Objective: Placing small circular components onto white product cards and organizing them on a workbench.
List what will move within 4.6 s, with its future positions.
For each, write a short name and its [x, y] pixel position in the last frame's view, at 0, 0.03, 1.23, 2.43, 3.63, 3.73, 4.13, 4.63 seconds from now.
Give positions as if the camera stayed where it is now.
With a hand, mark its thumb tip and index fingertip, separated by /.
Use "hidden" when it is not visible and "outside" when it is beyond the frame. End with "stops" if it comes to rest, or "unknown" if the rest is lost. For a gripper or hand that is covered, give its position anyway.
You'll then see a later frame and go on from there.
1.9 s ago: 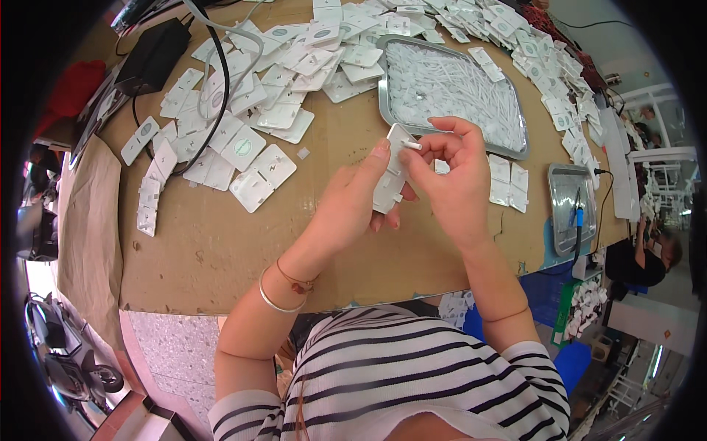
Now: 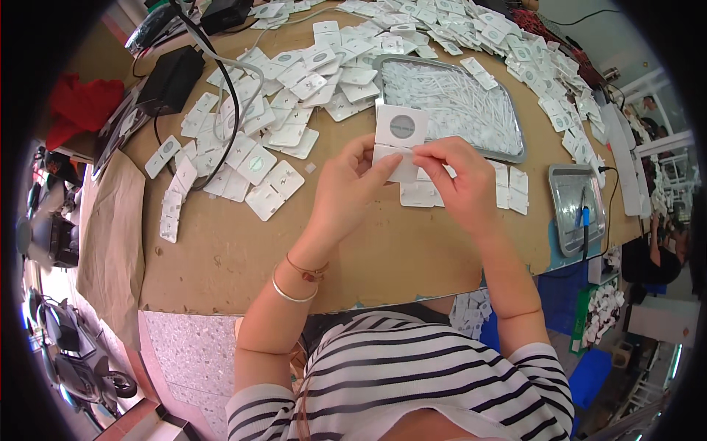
white hinged product card: [399, 144] [400, 144] [376, 164] [382, 157] [380, 188] stops
white hinged product card: hidden hidden hidden hidden [356, 76] [357, 78] [345, 89] [402, 135]
left hand: [393, 155]/[388, 142] [394, 156]/[389, 142] [365, 158]/[357, 146] [384, 162]/[376, 132] [347, 95]/[343, 94] [343, 88]/[342, 88] [322, 85]/[330, 87] [393, 147]/[391, 132]
right hand: [422, 159]/[421, 151] [422, 160]/[421, 151] [416, 143]/[406, 132] [395, 147]/[405, 132] [449, 107]/[455, 99] [450, 103]/[454, 96] [439, 95]/[439, 93] [423, 149]/[421, 142]

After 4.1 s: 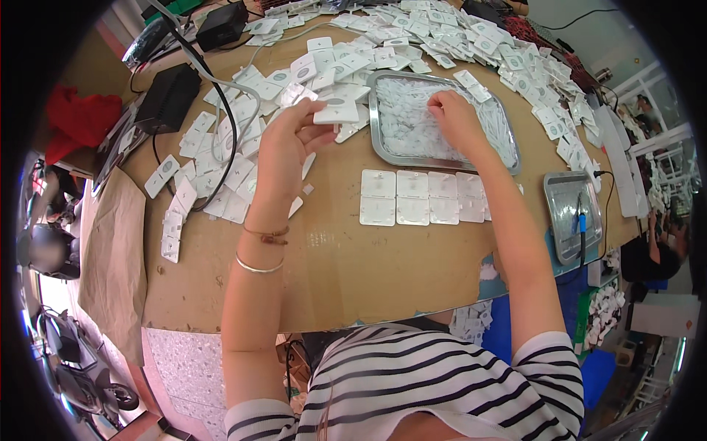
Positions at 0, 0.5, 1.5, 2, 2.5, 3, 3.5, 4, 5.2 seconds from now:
white hinged product card: [337, 109] [394, 155] [390, 177] [372, 184] [358, 164] [372, 166] [377, 167] [396, 179] [421, 288]
left hand: [313, 106]/[322, 107] [385, 168]/[384, 151] [387, 184]/[383, 176] [351, 167]/[364, 156] [347, 168]/[347, 147] [367, 171]/[361, 150] [375, 176]/[366, 154] [399, 187]/[393, 162] [416, 296]/[410, 278]
right hand: [431, 109]/[431, 106] [415, 168]/[413, 161] [405, 188]/[403, 181] [407, 182]/[394, 168] [407, 118]/[409, 110] [390, 159]/[393, 156] [388, 159]/[401, 151] [417, 182]/[428, 172] [443, 288]/[447, 260]

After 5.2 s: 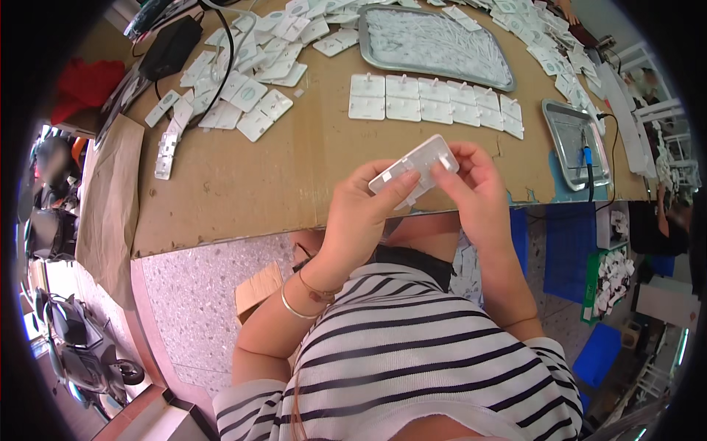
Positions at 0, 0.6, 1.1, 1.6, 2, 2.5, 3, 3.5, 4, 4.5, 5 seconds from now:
white hinged product card: [414, 172] [417, 226] [409, 223] [315, 91] [319, 78] stops
white hinged product card: [264, 115] [264, 115] [264, 115] [264, 115] [265, 111] [323, 58] [378, 74] [384, 77] [381, 77] stops
left hand: [408, 176]/[403, 167] [417, 227]/[416, 228] [409, 223]/[415, 218] [318, 100]/[305, 103] [279, 126]/[259, 113] [318, 61]/[318, 68] [382, 83]/[377, 77] [380, 82]/[385, 80] [371, 76]/[382, 82] [372, 78]/[375, 76] [371, 79]/[375, 80]
right hand: [438, 171]/[441, 144] [428, 219]/[445, 196] [433, 223]/[441, 198] [396, 112]/[396, 95] [435, 56]/[438, 47] [430, 38]/[427, 34] [402, 83]/[401, 74] [397, 89]/[396, 79] [387, 85]/[401, 74] [399, 84]/[403, 81] [401, 79]/[398, 82]

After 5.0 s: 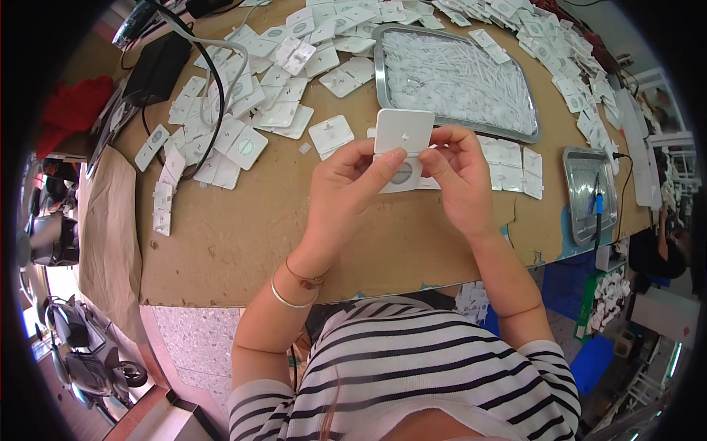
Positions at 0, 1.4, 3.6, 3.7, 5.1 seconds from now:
white hinged product card: [334, 139] [334, 139] [348, 150] [348, 150] hidden
white hinged product card: [401, 150] [347, 134] [289, 161] stops
white hinged product card: [281, 107] [281, 107] [263, 98] [265, 96] [371, 125]
left hand: [395, 156]/[398, 148] [336, 119]/[354, 130] [311, 101]/[284, 105] [309, 101]/[285, 103] [362, 128]/[364, 122]
right hand: [428, 150]/[422, 149] [419, 86]/[425, 83] [366, 155]/[367, 134] [370, 145]/[371, 125] [422, 121]/[412, 107]

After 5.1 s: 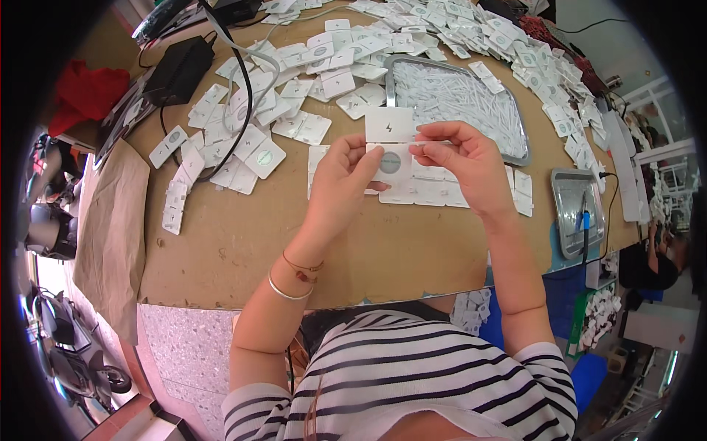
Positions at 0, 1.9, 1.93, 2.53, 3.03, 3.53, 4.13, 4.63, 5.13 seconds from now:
white hinged product card: [389, 143] [359, 147] [355, 147] [355, 146] [365, 152] [386, 165] [394, 167] [287, 194] [294, 184]
left hand: [377, 147]/[377, 143] [364, 138]/[358, 144] [369, 138]/[359, 144] [374, 137]/[359, 142] [368, 146]/[394, 148] [391, 172]/[412, 175] [389, 172]/[384, 175] [283, 186]/[269, 208] [296, 137]/[306, 120]
right hand: [429, 144]/[421, 131] [426, 103]/[430, 101] [428, 102]/[431, 101] [431, 110]/[431, 108] [422, 137]/[415, 128] [396, 157]/[405, 152] [399, 155]/[403, 143] [347, 210]/[340, 182] [359, 198]/[356, 162]

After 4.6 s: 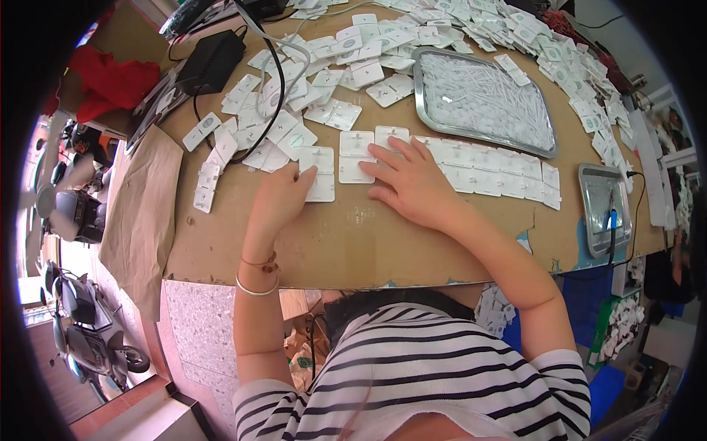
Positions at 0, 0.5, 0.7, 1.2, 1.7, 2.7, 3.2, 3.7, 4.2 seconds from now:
white hinged product card: [333, 112] [335, 114] [334, 98] [380, 86] [421, 129] [423, 124] [431, 128] [429, 133] [393, 132]
left hand: [314, 169]/[300, 190] [327, 123]/[337, 108] [323, 109]/[333, 102] [364, 92]/[358, 84] [419, 136]/[416, 120] [416, 130]/[419, 126] [414, 138]/[416, 130] [409, 148]/[409, 140] [395, 134]/[373, 110]
right hand: [375, 194]/[369, 167] [387, 182]/[385, 147] [450, 115]/[451, 96] [468, 96]/[468, 92] [447, 134]/[441, 118] [442, 132]/[449, 124] [441, 143]/[441, 142] [435, 149]/[433, 150] [464, 103]/[463, 98]

